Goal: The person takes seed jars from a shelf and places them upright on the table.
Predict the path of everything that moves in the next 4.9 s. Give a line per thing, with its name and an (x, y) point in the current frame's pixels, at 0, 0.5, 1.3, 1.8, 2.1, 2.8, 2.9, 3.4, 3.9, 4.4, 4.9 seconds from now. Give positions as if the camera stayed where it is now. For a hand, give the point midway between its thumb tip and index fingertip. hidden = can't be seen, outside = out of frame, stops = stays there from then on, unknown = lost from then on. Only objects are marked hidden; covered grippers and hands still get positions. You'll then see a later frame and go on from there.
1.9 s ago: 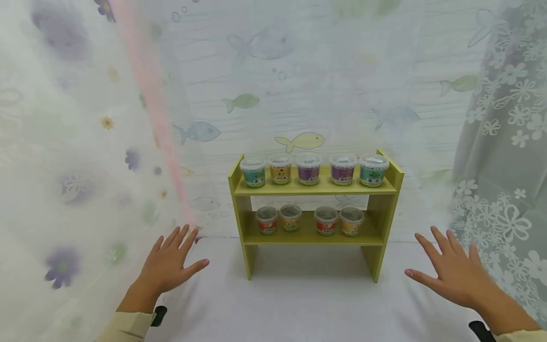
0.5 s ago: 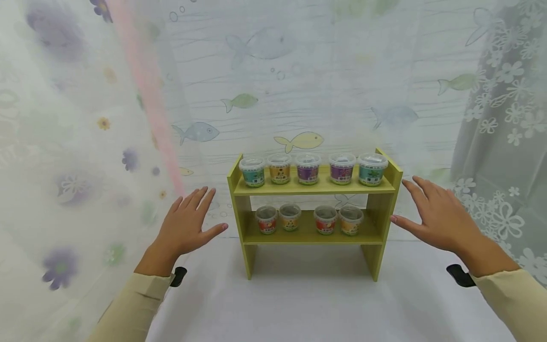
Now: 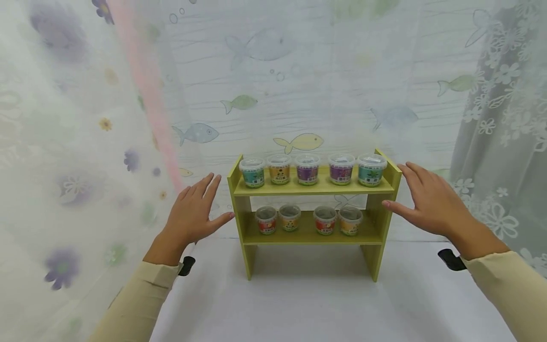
seed jar with teal label: (371, 170) (371, 170) (371, 170) (370, 170) (371, 170) (375, 175) (373, 179) (349, 210) (318, 237) (286, 268) (266, 292)
left hand: (225, 195) (232, 190) (242, 189) (247, 193) stops
right hand: (389, 186) (379, 170) (368, 161) (366, 160) (366, 160) (370, 166) (369, 171) (345, 202) (314, 234) (281, 265) (260, 289)

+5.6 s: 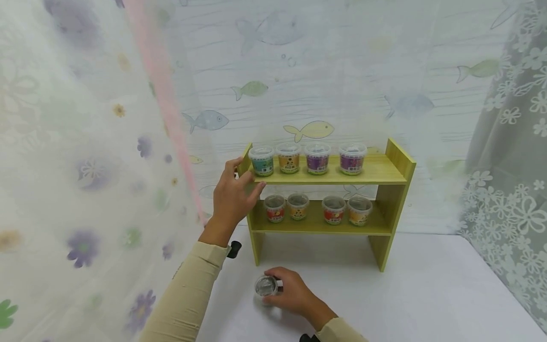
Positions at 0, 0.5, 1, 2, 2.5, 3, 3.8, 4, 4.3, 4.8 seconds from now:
right hand: (261, 285) (261, 286) (261, 288) (268, 275) (288, 258) (310, 229) (350, 176) (358, 163) (357, 155) (353, 147)

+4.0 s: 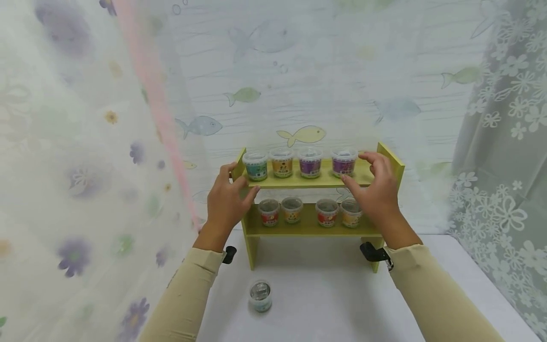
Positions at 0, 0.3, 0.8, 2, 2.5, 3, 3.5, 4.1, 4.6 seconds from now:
right hand: (348, 166) (348, 158) (344, 151) (342, 156) (341, 156) (340, 158) (340, 158) (340, 155) (335, 159)

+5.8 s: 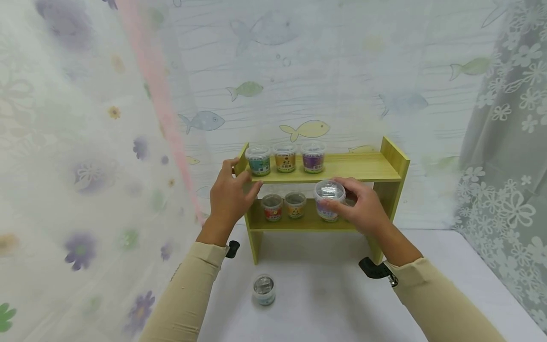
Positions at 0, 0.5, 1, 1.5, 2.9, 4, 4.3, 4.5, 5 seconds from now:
seed jar with purple label: (329, 199) (321, 214) (314, 225) (306, 241) (292, 279) (289, 289) stops
right hand: (324, 191) (315, 208) (308, 221) (301, 237) (286, 276) (282, 286) (283, 286) (283, 286) (283, 279)

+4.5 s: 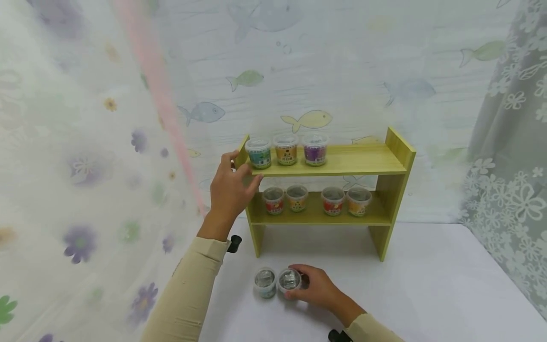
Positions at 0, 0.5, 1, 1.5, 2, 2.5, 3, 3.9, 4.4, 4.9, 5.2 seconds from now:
right hand: (284, 279) (284, 273) (291, 235) (307, 180) (323, 134) (319, 138) stops

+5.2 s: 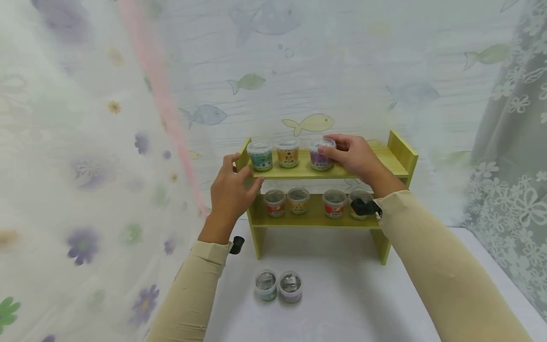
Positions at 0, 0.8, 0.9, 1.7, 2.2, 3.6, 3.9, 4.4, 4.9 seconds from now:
seed jar with purple label: (322, 154) (323, 157) (323, 157) (329, 177) (328, 195) (318, 247) (318, 256) (317, 269) (317, 283)
right hand: (318, 143) (321, 146) (321, 146) (327, 168) (326, 187) (316, 242) (317, 250) (315, 266) (314, 279)

